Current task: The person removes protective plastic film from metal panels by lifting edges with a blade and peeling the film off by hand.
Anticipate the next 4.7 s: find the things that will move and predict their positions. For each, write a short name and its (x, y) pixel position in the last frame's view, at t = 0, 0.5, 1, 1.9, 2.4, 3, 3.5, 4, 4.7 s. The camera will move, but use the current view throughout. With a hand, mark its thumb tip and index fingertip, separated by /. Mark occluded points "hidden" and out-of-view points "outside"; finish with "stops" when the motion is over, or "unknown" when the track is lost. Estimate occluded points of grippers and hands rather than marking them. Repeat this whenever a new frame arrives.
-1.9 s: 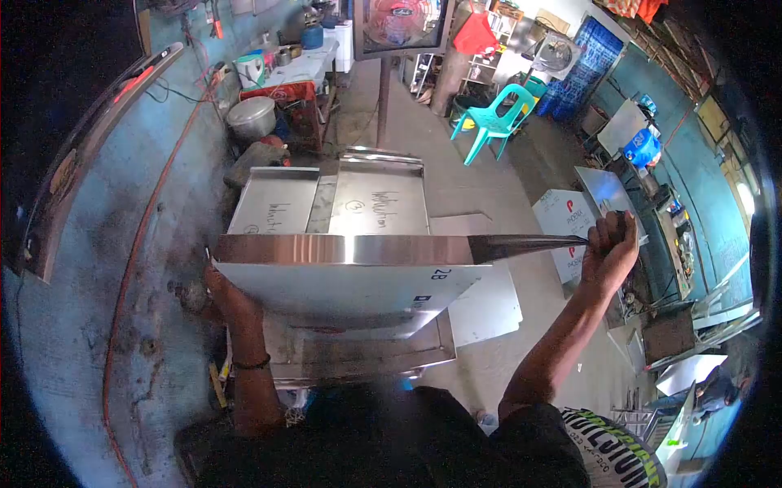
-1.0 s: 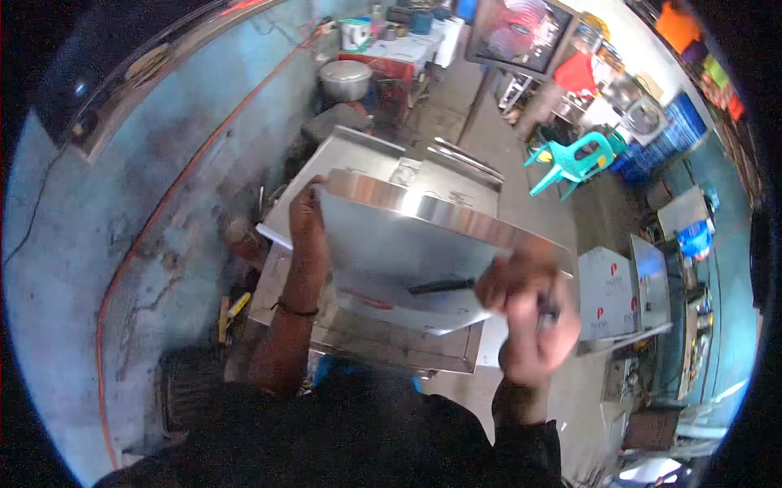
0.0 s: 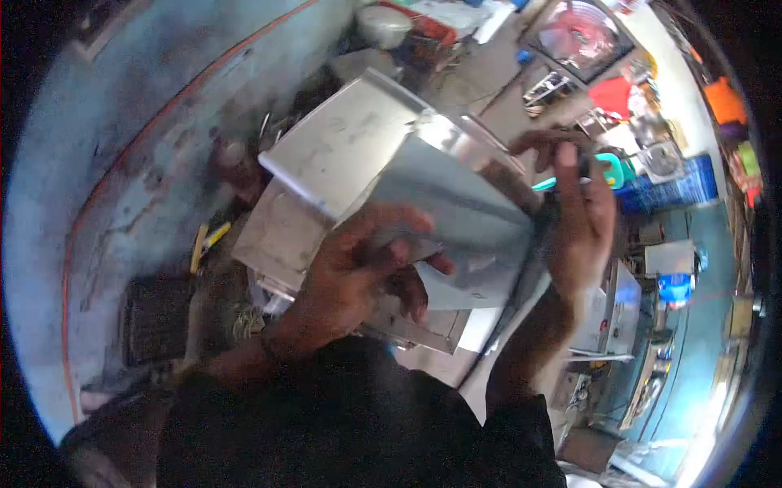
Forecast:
film-covered steel panel: (462, 226) (426, 180) (431, 207) (431, 243) (431, 249) (434, 262) (437, 272) (446, 268) (450, 307)
wide dark strip of plastic film: (519, 287) (517, 297) (560, 238) (182, 159) (211, 280) hidden hidden hidden hidden
left hand: (407, 241)/(425, 225) (550, 246)/(544, 194) (591, 181)/(586, 158) (195, 147)/(189, 137) (200, 275)/(200, 278) unknown
right hand: (579, 149)/(541, 152) (622, 166)/(579, 177) (629, 163)/(586, 143) (630, 205)/(609, 114) (519, 195)/(570, 138) unknown

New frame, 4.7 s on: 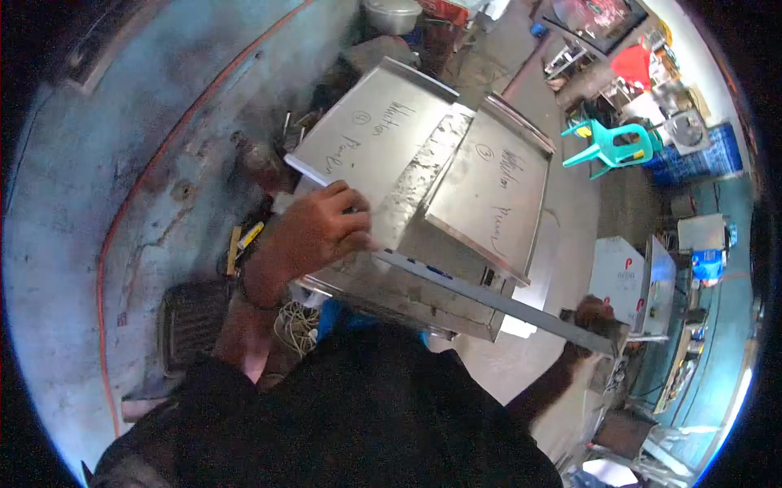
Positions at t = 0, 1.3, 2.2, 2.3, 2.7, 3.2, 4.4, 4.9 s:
film-covered steel panel: (489, 299) (495, 314) (469, 276) (468, 275) (474, 267) (489, 268) (446, 263) (441, 260)
small metal blade: hidden (569, 316) (557, 317) (558, 317) (562, 311) (575, 312) (550, 313) (556, 311)
left hand: (372, 246)/(363, 222) (561, 316)/(564, 313) (556, 314)/(561, 310) (557, 313)/(562, 309) (561, 308)/(565, 303) (576, 308)/(578, 303) (551, 310)/(553, 304) (557, 310)/(560, 300)
right hand: (547, 302)/(562, 302) (515, 318)/(525, 292) (520, 317)/(526, 293) (520, 315)/(524, 293) (527, 309)/(530, 289) (540, 311)/(542, 289) (520, 308)/(521, 291) (520, 310)/(519, 289)

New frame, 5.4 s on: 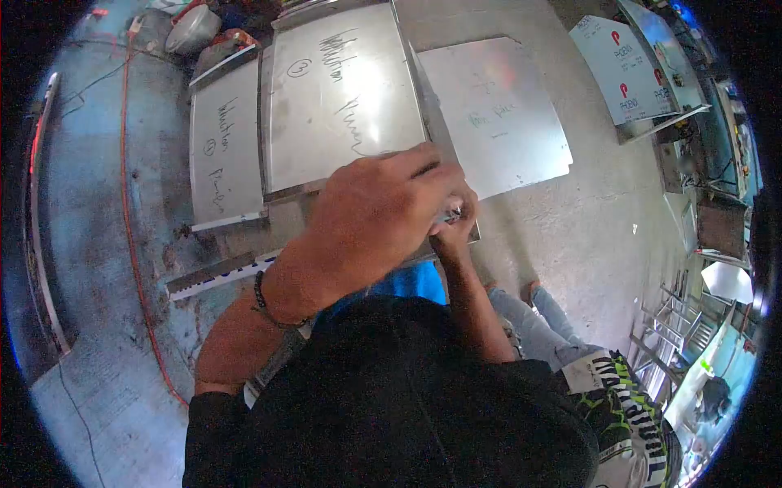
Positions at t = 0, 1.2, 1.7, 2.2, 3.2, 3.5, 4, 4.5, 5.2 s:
film-covered steel panel: (250, 268) (242, 277) (228, 283) (200, 270) (339, 272) (344, 280) (201, 281) (307, 250) (276, 273)
small metal blade: (450, 213) (467, 217) (455, 220) (453, 218) (451, 215) (398, 226) (315, 246) (251, 262) (402, 217)
left hand: (452, 205)/(447, 189) (465, 219)/(464, 199) (443, 207)/(444, 185) (438, 218)/(455, 205) (435, 231)/(441, 199) (431, 223)/(442, 192) (448, 228)/(450, 214) (244, 271)/(237, 259) (402, 221)/(395, 206)
right hand: (425, 234)/(428, 183) (433, 239)/(445, 179) (428, 239)/(440, 185) (420, 193)/(424, 180) (414, 222)/(431, 181) (415, 216)/(431, 178) (432, 185)/(436, 177) (441, 224)/(441, 183) (401, 233)/(422, 182)

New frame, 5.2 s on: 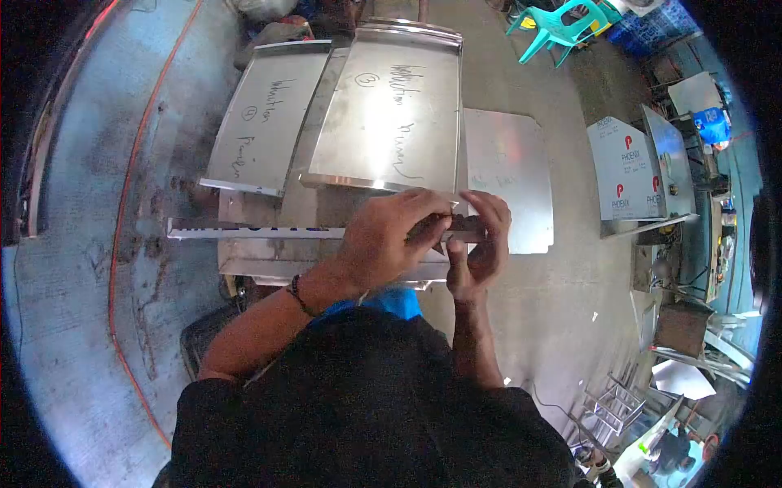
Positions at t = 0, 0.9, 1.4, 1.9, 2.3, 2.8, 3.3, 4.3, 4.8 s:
film-covered steel panel: (324, 232) (301, 235) (295, 239) (334, 241) (288, 242) (352, 240) (308, 239) (290, 243) (313, 241)
small metal blade: (445, 222) (460, 214) hidden hidden hidden hidden hidden hidden hidden
left hand: (444, 224)/(443, 212) (438, 235)/(450, 225) (433, 231)/(435, 223) (453, 245)/(440, 233) (388, 242)/(373, 228) (337, 254)/(329, 243) (427, 238)/(424, 226) (398, 246)/(384, 236) (417, 260)/(404, 243)
right hand: (445, 231)/(471, 200) (481, 212)/(470, 209) (477, 211)/(467, 212) (480, 209)/(469, 209) (479, 210)/(469, 211) (480, 208)/(472, 204) (431, 227)/(434, 208) (440, 219)/(447, 218) (439, 217)/(446, 214)

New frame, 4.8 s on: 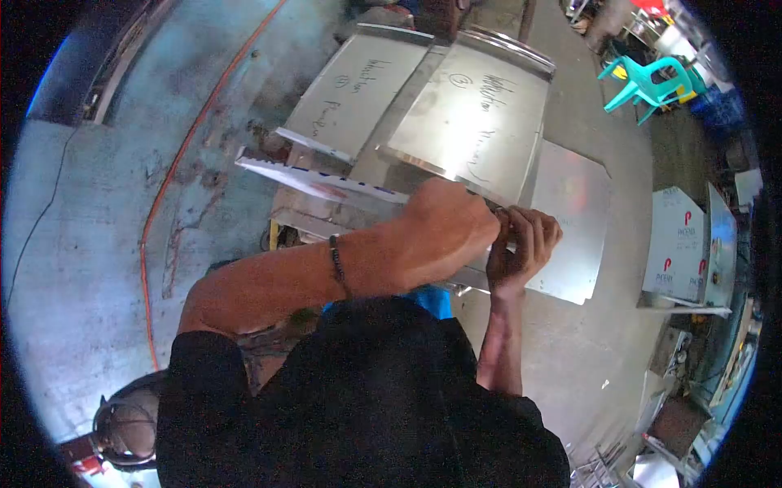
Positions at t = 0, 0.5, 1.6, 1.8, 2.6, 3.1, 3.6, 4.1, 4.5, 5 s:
film-covered steel panel: (379, 200) (378, 205) (335, 191) (318, 186) (353, 195) (346, 186) (277, 177) (289, 174) (288, 173) (301, 176)
narrow strip of plastic film: hidden (382, 192) (320, 177) (297, 170) (252, 160) (179, 178) (346, 154) (365, 150) (362, 146) (379, 132)
left hand: (470, 246)/(463, 226) (341, 186)/(331, 175) (411, 213)/(415, 199) (387, 198)/(389, 188) (194, 160)/(192, 157) (170, 164)/(170, 163) (328, 144)/(339, 146) (357, 135)/(357, 133) (347, 131)/(348, 128) (370, 127)/(367, 120)
right hand: (500, 215)/(508, 212) (504, 212)/(509, 212) (461, 159)/(464, 162) (463, 156)/(467, 161) (465, 154)/(470, 158) (456, 149)/(461, 152) (357, 159)/(363, 149) (374, 145)/(375, 135) (376, 150)/(376, 141) (395, 115)/(393, 136)

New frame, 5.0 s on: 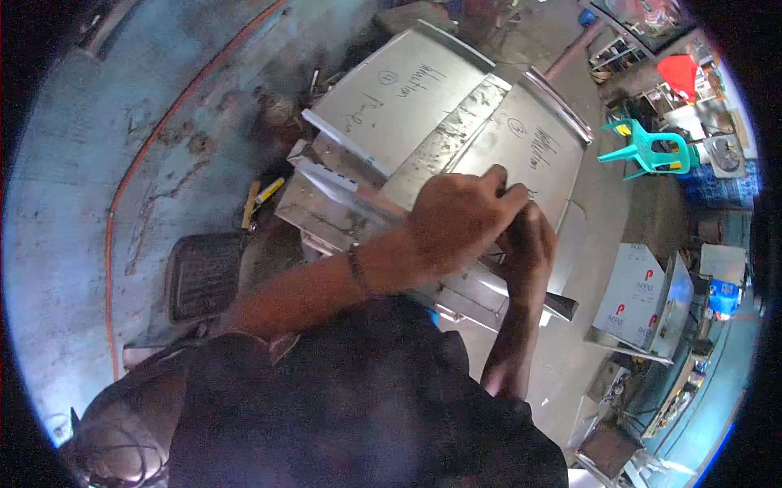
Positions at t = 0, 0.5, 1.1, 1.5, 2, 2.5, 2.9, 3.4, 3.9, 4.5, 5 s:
film-covered steel panel: (391, 217) (412, 221) (413, 214) (419, 222) stops
narrow strip of plastic film: (507, 213) (456, 222) hidden hidden hidden hidden hidden hidden hidden hidden hidden
left hand: (507, 209)/(504, 200) (336, 158)/(330, 155) (348, 185)/(363, 170) (346, 185)/(360, 174) (339, 181)/(353, 170) (345, 182)/(356, 173) (348, 178)/(357, 169) (340, 175)/(356, 166) (348, 178)/(357, 169) (358, 176)/(360, 166) (349, 175)/(356, 166)
right hand: (528, 204)/(509, 215) (472, 203)/(486, 226) (464, 211)/(472, 223) (463, 217)/(471, 233) (463, 218)/(472, 232) (464, 217)/(471, 225) stops

